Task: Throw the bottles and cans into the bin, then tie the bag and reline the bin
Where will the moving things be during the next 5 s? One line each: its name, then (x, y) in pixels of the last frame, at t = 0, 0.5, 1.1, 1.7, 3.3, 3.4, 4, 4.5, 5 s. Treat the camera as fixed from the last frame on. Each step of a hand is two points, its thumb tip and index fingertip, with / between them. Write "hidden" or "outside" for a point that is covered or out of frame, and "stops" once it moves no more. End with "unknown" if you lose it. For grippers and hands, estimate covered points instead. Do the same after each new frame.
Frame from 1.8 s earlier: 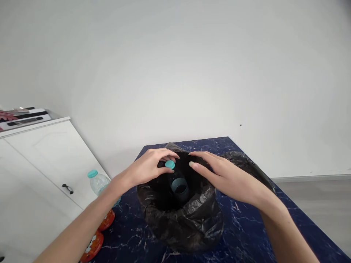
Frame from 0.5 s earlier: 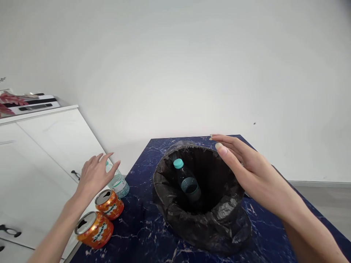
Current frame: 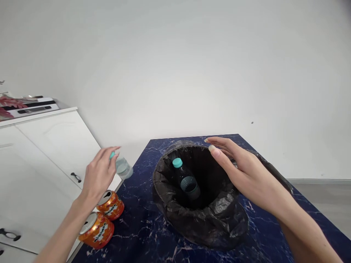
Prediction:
clear plastic bottle with teal cap: (122, 167) (158, 172) (198, 178) (203, 180) stops
orange soda can: (98, 231) (98, 231) (98, 231) (98, 231) (161, 174) (178, 178) (185, 200) stops
orange soda can: (111, 205) (111, 205) (111, 205) (111, 205) (111, 205) (111, 205) (111, 205) (116, 199) (105, 180)
right hand: (211, 149)/(206, 141) (220, 143)/(213, 136) (209, 148)/(204, 140) (205, 153)/(202, 145) (211, 151)/(206, 144) (212, 150)/(208, 143) (207, 157)/(202, 150) (204, 160)/(199, 152) (205, 160)/(199, 152)

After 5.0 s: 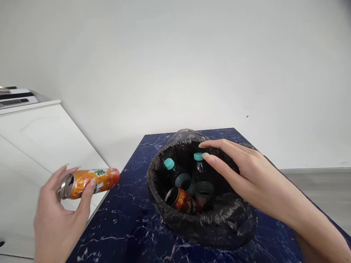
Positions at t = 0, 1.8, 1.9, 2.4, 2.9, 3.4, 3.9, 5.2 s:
orange soda can: (90, 183) (191, 200) (191, 200) (191, 200) (191, 200) (191, 200) (191, 200) hidden
black bin bag: (202, 208) (203, 195) (203, 195) (203, 195) (200, 192) (193, 192) (197, 187) (194, 185)
gray plastic waste bin: (199, 196) (195, 196) (193, 196) (184, 202) stops
right hand: (206, 156)/(198, 148) (216, 134)/(208, 139) (217, 133)/(211, 135) (219, 136)/(219, 130) (223, 136)/(227, 127) (220, 143)/(223, 138) (234, 134)/(239, 136) (266, 177)/(245, 134)

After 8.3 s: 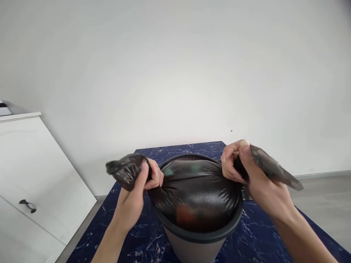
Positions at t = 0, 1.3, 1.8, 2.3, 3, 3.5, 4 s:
black bin bag: (196, 194) (198, 196) (198, 194) (205, 196) (203, 201) (193, 205) (202, 211)
left hand: (148, 160)/(155, 180) (166, 181)/(172, 193) (173, 182)/(183, 189) (172, 188)/(184, 200) (175, 195)/(185, 208) (141, 158)/(150, 190) (179, 208)/(187, 223)
right hand: (236, 144)/(224, 164) (216, 173)/(209, 192) (229, 165)/(215, 202) (245, 207)/(207, 152) (221, 166)/(207, 184) (227, 164)/(222, 189) (218, 188)/(195, 184)

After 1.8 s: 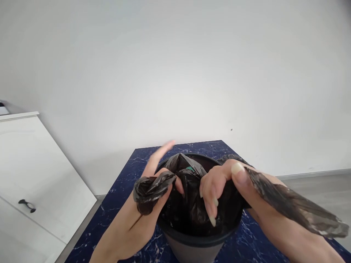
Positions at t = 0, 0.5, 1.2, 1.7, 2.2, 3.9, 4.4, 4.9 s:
black bin bag: (196, 196) (204, 197) (202, 202) (191, 208) (201, 213) (206, 226) (193, 223) (203, 229)
left hand: (171, 183)/(181, 190) (170, 189)/(182, 201) (173, 196)/(184, 209) (137, 158)/(146, 192) (177, 210)/(185, 225) (197, 248)/(223, 259) unknown
right hand: (230, 166)/(214, 204) (245, 209)/(206, 151) (221, 167)/(206, 185) (227, 164)/(222, 191) (217, 190)/(193, 185) (195, 210)/(210, 246) (189, 254)/(159, 210) (197, 198)/(182, 225)

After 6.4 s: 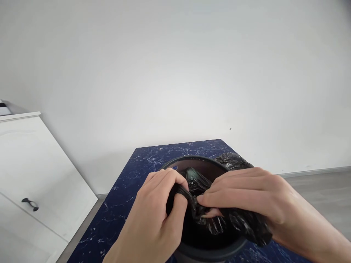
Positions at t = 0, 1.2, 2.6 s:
black bin bag: (203, 208) (206, 208) (192, 197)
left hand: (177, 189)/(186, 199) (185, 180)/(184, 153) (159, 155)/(157, 165)
right hand: (229, 201)/(202, 214) (237, 179)/(218, 191) (215, 187)/(216, 179)

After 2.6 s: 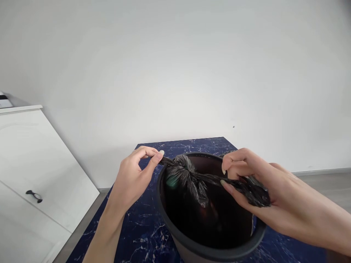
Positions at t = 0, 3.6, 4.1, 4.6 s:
black bin bag: (200, 194) (301, 228) (311, 230) (340, 237)
gray plastic waste bin: (211, 223) (210, 191) (206, 191) (202, 191)
left hand: (165, 150)/(162, 160) (213, 200)/(204, 205) (210, 203)/(202, 202) (207, 204)/(201, 202)
right hand: (226, 184)/(227, 175) (338, 216)/(325, 222) unknown

